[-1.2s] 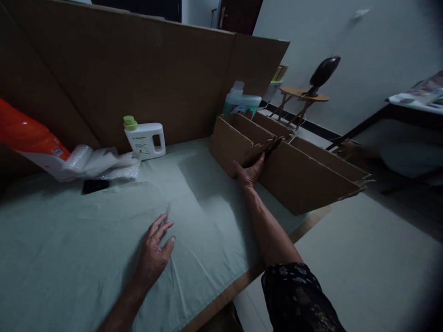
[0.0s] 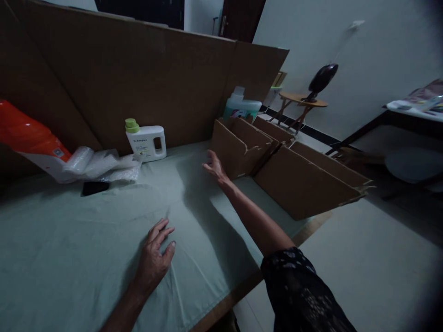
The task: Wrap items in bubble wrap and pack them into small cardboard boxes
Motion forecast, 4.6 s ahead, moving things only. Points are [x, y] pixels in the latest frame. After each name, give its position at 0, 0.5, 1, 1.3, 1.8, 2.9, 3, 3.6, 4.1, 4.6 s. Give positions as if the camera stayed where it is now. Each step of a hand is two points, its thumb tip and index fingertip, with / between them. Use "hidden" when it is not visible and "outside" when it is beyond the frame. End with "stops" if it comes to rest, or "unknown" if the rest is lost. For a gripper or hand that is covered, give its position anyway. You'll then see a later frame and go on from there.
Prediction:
small cardboard box with red snack bag: outside outside outside outside outside [15, 317] [12, 329] [86, 253] [119, 227] [132, 232]
bubble wrap strip: [80, 160] [80, 160] [80, 160] [80, 160] [80, 160] [80, 160] [80, 160] [80, 160] [80, 160] [79, 132]
left hand: [171, 240]/[174, 230] [171, 240]/[175, 231] [171, 240]/[175, 231] [172, 241]/[177, 228] [160, 228]/[161, 215] outside unknown
right hand: [203, 164]/[206, 151] [209, 158]/[216, 145] [210, 163]/[214, 152] [197, 173]/[195, 163] [155, 195]/[151, 189] [154, 194]/[153, 190] [152, 209]/[150, 204] [142, 237]/[144, 237] [106, 158]/[100, 156] [92, 134]/[92, 128]

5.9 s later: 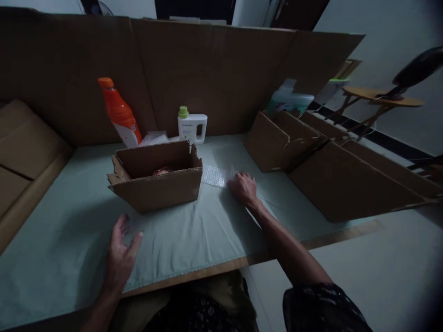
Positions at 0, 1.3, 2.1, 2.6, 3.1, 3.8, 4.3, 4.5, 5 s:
small cardboard box with red snack bag: [161, 178] [158, 161] stops
bubble wrap strip: [218, 177] [222, 190] [228, 195] [215, 209] [197, 257] [175, 268] [173, 232] [170, 230] [172, 233]
left hand: [140, 231]/[127, 214] [146, 186]/[135, 172] [146, 188]/[139, 174] [150, 199]/[143, 188] [187, 281]/[189, 251] [174, 318]/[184, 305] [156, 281]/[157, 255] [166, 287]/[168, 265] [169, 266]/[174, 262]
right hand: [227, 177]/[234, 180] [182, 182]/[183, 166] [263, 223]/[245, 208] [230, 239]/[223, 238] [211, 224]/[209, 217] [190, 215]/[184, 200] [189, 242]/[184, 226] [187, 233]/[185, 212] [192, 255]/[186, 252]

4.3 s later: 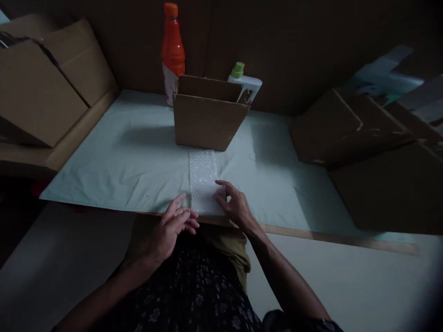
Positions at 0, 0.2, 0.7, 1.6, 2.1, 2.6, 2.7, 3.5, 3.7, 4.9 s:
small cardboard box with red snack bag: [208, 115] [208, 115] [208, 115] [208, 115] [208, 115] [208, 115] [208, 115] [208, 115] [208, 115] [211, 138]
bubble wrap strip: [204, 183] [203, 180] [205, 182] [202, 186] [200, 189] [194, 185] [190, 190] [216, 189] [227, 190] hidden
left hand: [189, 210]/[188, 195] [193, 218]/[198, 203] [196, 207]/[201, 206] [193, 199]/[196, 192] [193, 199]/[196, 189] [183, 195]/[175, 179] [186, 199]/[177, 181] [193, 144]/[190, 122] [196, 112]/[200, 93] [184, 151]/[193, 149]
right hand: [215, 196]/[213, 182] [213, 190]/[215, 172] [216, 206]/[211, 202] [212, 206]/[209, 196] [208, 206]/[205, 196] [203, 194]/[200, 187] [201, 199]/[197, 193] [223, 195]/[223, 194] [233, 195]/[232, 194] [179, 133]/[180, 138]

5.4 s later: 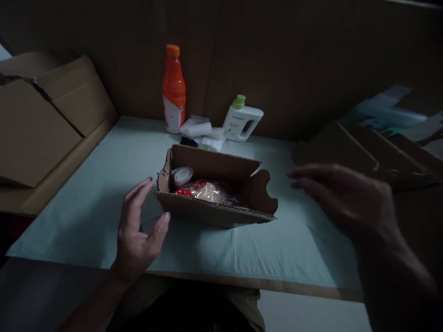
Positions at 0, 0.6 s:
small cardboard box with red snack bag: [213, 190] [193, 169]
bubble wrap strip: [181, 176] [193, 165]
left hand: [166, 213]/[152, 184] [187, 213]/[182, 183]
right hand: [286, 182]/[281, 174] [241, 215]/[250, 190]

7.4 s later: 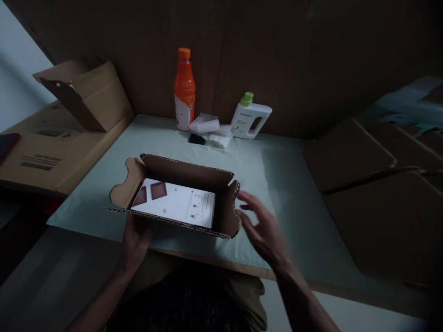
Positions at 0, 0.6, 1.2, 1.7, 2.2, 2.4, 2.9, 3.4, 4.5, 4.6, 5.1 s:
small cardboard box with white carton: [176, 201] [184, 202] [176, 200] [167, 198] [206, 189] [223, 186] [218, 185] [201, 155] [198, 152] [198, 151] [226, 136]
left hand: [156, 221]/[143, 201] [156, 222]/[145, 209] [152, 222]/[143, 211] [158, 221]/[148, 206] [189, 201]/[181, 188] [201, 195]/[193, 181] [196, 202]/[189, 186] [187, 176]/[177, 164] [186, 177]/[177, 165] [187, 174]/[180, 164] [209, 158]/[203, 146]
right hand: [238, 211]/[234, 191] [184, 281]/[190, 225] [236, 242]/[239, 203] [216, 230]/[212, 192] [239, 226]/[242, 192] [247, 221]/[250, 193] unknown

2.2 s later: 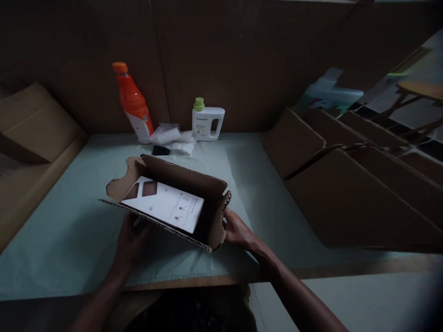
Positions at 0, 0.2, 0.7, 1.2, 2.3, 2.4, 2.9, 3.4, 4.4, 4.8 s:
small cardboard box with white carton: [170, 203] [187, 194] [184, 192] [163, 164] [159, 164] [157, 164] [181, 143] stops
bubble wrap strip: [166, 135] [166, 135] [166, 135] [166, 135] [166, 135] [166, 135] [166, 135] [242, 170] [191, 206] [182, 216]
left hand: [152, 221]/[144, 208] [164, 211]/[156, 197] [161, 220]/[153, 204] [150, 192]/[139, 182] [149, 194]/[139, 182] [148, 191]/[142, 181] [171, 169]/[164, 157] [160, 218]/[158, 210] [171, 241]/[173, 227] [166, 251]/[168, 234]
right hand: [207, 234]/[207, 197] [216, 226]/[216, 195] unknown

